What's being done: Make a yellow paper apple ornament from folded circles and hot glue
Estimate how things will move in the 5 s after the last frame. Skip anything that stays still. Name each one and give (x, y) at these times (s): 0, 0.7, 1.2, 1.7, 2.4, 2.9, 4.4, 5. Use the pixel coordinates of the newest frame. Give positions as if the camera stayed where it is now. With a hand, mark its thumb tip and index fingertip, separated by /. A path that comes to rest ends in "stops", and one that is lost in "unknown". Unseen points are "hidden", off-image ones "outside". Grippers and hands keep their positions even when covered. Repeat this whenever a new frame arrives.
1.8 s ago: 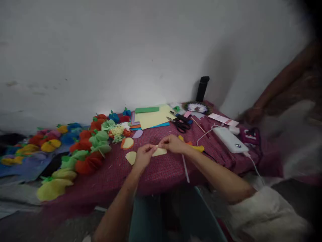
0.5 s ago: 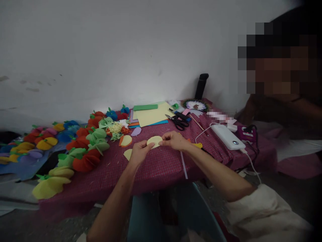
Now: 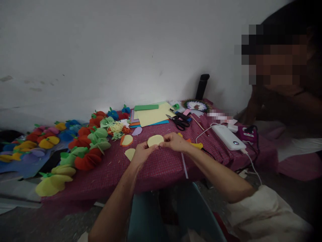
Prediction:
yellow folded paper stack: (155, 141) (155, 141) (157, 141) (157, 142) (158, 144) (159, 147) (157, 142) (157, 144)

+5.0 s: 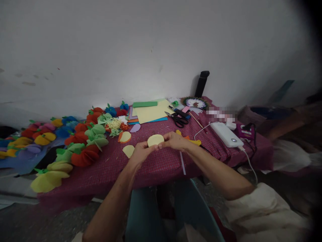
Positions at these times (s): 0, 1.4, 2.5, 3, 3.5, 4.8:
yellow folded paper stack: (155, 141) (156, 147) (151, 142) stops
left hand: (158, 146)/(159, 146) (154, 142)/(155, 144) (148, 144)/(148, 142) (144, 157)/(149, 152) (145, 156)/(149, 151) (158, 159)/(157, 150)
right hand: (158, 147)/(158, 147) (155, 141)/(155, 143) (153, 143)/(154, 144) (154, 143)/(154, 143) (156, 149)/(151, 151) (190, 142)/(181, 135)

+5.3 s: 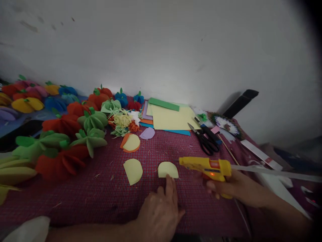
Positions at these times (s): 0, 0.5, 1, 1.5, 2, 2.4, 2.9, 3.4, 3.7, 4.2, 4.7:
yellow hot glue gun: (210, 167) (193, 167) (194, 169) (192, 171) (189, 168) (189, 163) (189, 167) (190, 161) (193, 161) (197, 162) (203, 167)
right hand: (208, 183)/(197, 175) (188, 180)/(185, 179) (187, 182)/(182, 178) (186, 184)/(182, 180) (184, 181)/(179, 176) (183, 175)/(178, 171) (184, 179)/(179, 176) (185, 173)/(181, 170) (189, 173)/(184, 169) (195, 173)/(190, 170) (200, 178)/(199, 179)

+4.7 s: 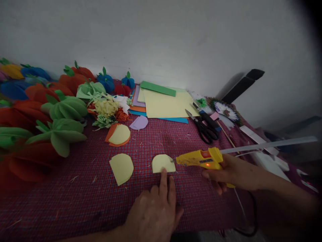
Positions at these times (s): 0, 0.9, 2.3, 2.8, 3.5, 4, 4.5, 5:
yellow hot glue gun: (203, 159) (208, 166) (208, 163) (209, 167) (200, 155) (194, 153) (187, 152) (184, 157)
left hand: (176, 206)/(173, 179) (176, 206)/(173, 178) (177, 208)/(174, 180) (176, 207)/(174, 180) (177, 209)/(173, 180) (178, 210)/(173, 180) (178, 211)/(173, 180) (183, 225)/(173, 181)
right hand: (202, 173)/(199, 173) (208, 184)/(210, 186) (207, 180)/(209, 182) (209, 185)/(210, 186) (199, 170)/(195, 167) (194, 168)/(191, 168) (187, 167)/(184, 166) (182, 174)/(179, 173)

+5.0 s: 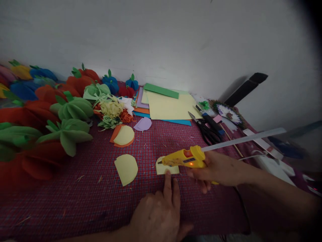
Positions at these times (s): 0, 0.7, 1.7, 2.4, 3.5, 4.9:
yellow folded paper stack: (167, 166) (167, 166) (167, 166) (167, 165) (167, 165) (176, 178)
yellow hot glue gun: (188, 159) (189, 163) (189, 161) (193, 153) (206, 157) hidden
left hand: (188, 228)/(176, 182) (188, 230)/(177, 181) (188, 230)/(176, 182) (188, 229)/(177, 183) (186, 228)/(177, 183) (174, 203)/(175, 189)
right hand: (187, 176)/(183, 174) (190, 180)/(187, 182) (190, 178)/(188, 181) (193, 167)/(190, 167) (206, 172)/(206, 173) unknown

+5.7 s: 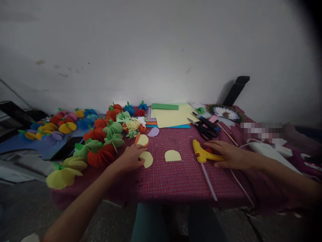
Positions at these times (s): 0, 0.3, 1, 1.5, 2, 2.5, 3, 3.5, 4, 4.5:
yellow hot glue gun: (203, 154) (203, 154) (207, 148) stops
yellow folded paper circle: (147, 159) (148, 160) (148, 160) (152, 154) (173, 150) (174, 154) stops
left hand: (143, 159)/(149, 149) (144, 161)/(148, 153) (143, 157)/(144, 156) (143, 152)/(144, 146) (167, 151)/(165, 157) (166, 147)/(163, 141) (168, 153)/(164, 142) (169, 154)/(165, 142) stops
right hand: (214, 163)/(203, 145) (212, 164)/(201, 150) (157, 161)/(155, 157) (152, 156)/(154, 159) (175, 148)/(175, 151) (175, 149)/(175, 153) stops

